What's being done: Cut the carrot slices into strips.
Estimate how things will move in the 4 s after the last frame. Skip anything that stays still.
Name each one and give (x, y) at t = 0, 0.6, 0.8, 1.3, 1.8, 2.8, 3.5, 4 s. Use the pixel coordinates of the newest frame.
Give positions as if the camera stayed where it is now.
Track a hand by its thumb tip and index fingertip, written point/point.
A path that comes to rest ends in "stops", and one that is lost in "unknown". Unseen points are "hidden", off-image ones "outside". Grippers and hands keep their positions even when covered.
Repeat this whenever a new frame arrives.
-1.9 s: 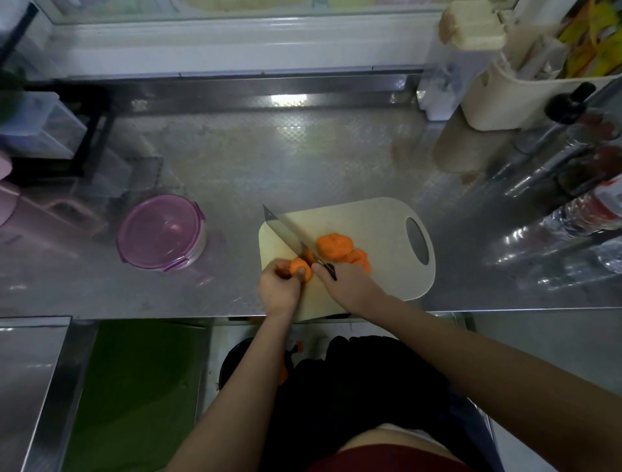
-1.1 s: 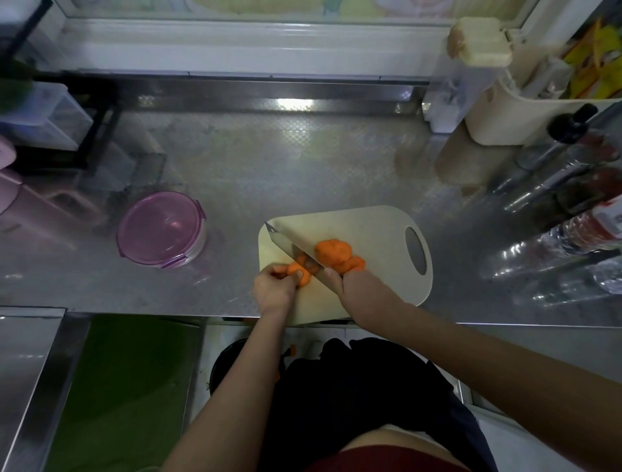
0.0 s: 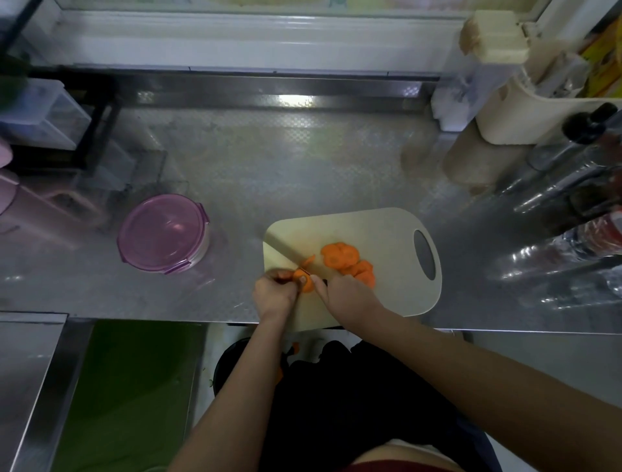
steel cleaver with black handle: (297, 266) (301, 249) (306, 258) (311, 266) (306, 267) (299, 267) stops
right hand: (312, 272)/(323, 287) (319, 251)/(333, 272) (328, 260)/(330, 268) (330, 271)/(345, 297) (333, 276)/(345, 278) (316, 272)/(328, 291) (339, 278)/(340, 249) (333, 287)/(330, 260)

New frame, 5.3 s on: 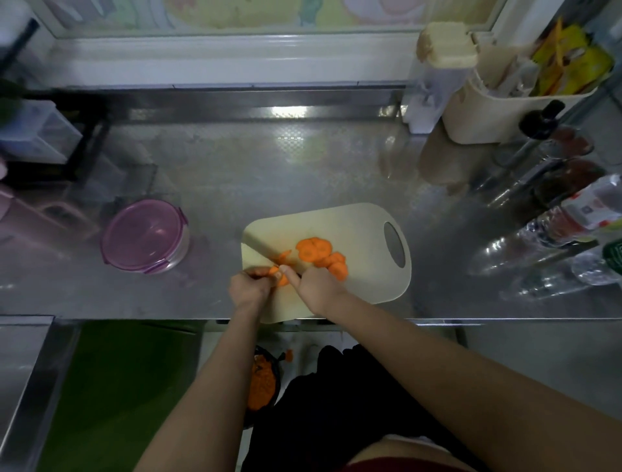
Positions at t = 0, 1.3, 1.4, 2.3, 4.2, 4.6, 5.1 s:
steel cleaver with black handle: (266, 259) (278, 266) (281, 268) (266, 247) (271, 263) (268, 253) (277, 256)
right hand: (285, 263)/(293, 289) (323, 286)/(321, 247) (317, 285)/(318, 263) (286, 252)/(298, 277) (283, 273)/(289, 268) (298, 264)/(299, 264) (292, 270)/(306, 281)

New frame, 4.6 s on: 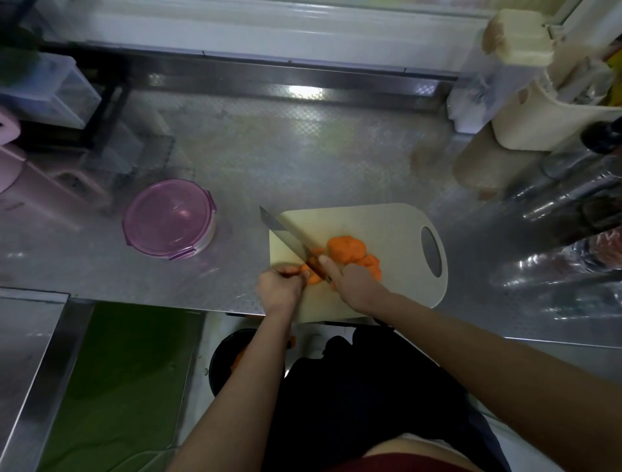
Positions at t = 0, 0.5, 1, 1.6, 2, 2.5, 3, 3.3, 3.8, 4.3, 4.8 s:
steel cleaver with black handle: (299, 248) (312, 254) (314, 267) (305, 263) (293, 251) (303, 244) (304, 243) (308, 254) (302, 255) (296, 249) (309, 252)
right hand: (332, 264)/(330, 263) (327, 270)/(341, 284) (359, 291)/(360, 259) (317, 275)/(325, 268) (312, 260)/(322, 275) (339, 268)/(344, 243) (343, 267)/(348, 241) (327, 264)/(327, 269) (330, 274)/(330, 255) (335, 269)/(340, 244) (331, 261)/(337, 270)

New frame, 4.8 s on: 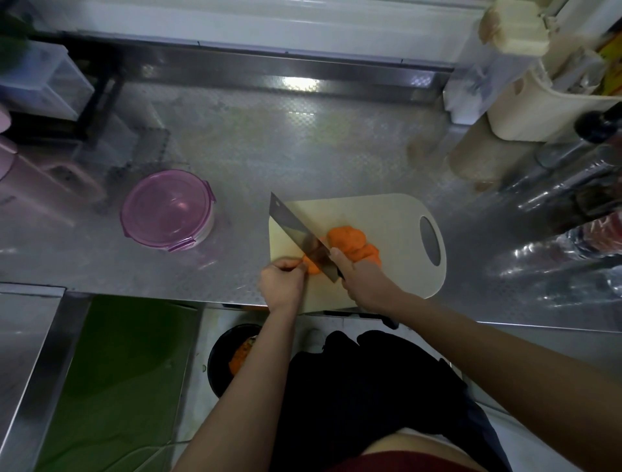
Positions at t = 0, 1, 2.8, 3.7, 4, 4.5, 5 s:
steel cleaver with black handle: (309, 242) (301, 249) (311, 253) (302, 254) (299, 250) (302, 238) (305, 249)
right hand: (332, 250)/(337, 260) (312, 264)/(325, 267) (334, 263)/(333, 264) (312, 260)/(325, 269) (318, 259)/(324, 268) (328, 248)/(329, 263) (327, 255)/(328, 275)

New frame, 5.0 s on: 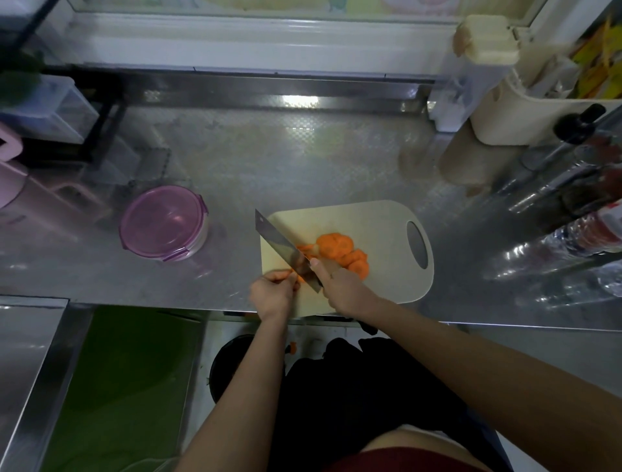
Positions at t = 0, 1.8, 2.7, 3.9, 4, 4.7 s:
steel cleaver with black handle: (293, 255) (288, 248) (287, 258) (301, 239) (305, 239) (315, 294)
small stack of carrot slices: (298, 277) (300, 275) (303, 263) (305, 270) (309, 267) (304, 261)
left hand: (295, 274)/(297, 274) (294, 277)/(297, 275) (294, 278)/(299, 278) (298, 271)/(301, 278) (287, 278)/(299, 278) (317, 289)/(315, 267)
right hand: (313, 261)/(315, 279) (308, 255)/(315, 283) (305, 266)/(312, 266) (326, 255)/(331, 273) (329, 251)/(346, 285) (332, 312)/(347, 280)

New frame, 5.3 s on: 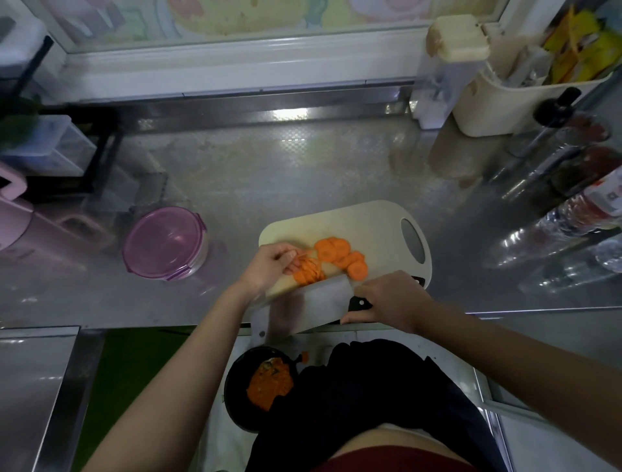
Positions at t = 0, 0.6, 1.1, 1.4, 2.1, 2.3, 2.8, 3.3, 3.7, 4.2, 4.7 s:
steel cleaver with black handle: (313, 307) (331, 239) (330, 237) (326, 240) (328, 240) (329, 240) (327, 240) (316, 251) (310, 253) (317, 240) (310, 251)
small stack of carrot slices: (307, 270) (310, 270) (310, 265) (307, 262) (306, 267) (313, 273) (317, 272) (314, 276) (316, 273) stops
left hand: (290, 251)/(302, 252) (290, 256)/(290, 254) (327, 267)/(294, 260) (313, 267)/(295, 261) (325, 270)/(298, 241) (331, 282)/(310, 254) (324, 270)/(312, 262) (318, 276)/(310, 265) (317, 281)/(313, 279) (325, 278)/(314, 270) (312, 274)/(310, 271)
right hand: (340, 318)/(364, 301) (353, 256)/(371, 283) (351, 254)/(366, 285) (348, 257)/(363, 286) (351, 258)/(367, 290) (352, 259)/(367, 291) (349, 257)/(358, 293) (339, 264)/(347, 298) (349, 280)/(349, 252) (338, 256)/(346, 285) (332, 266)/(336, 279)

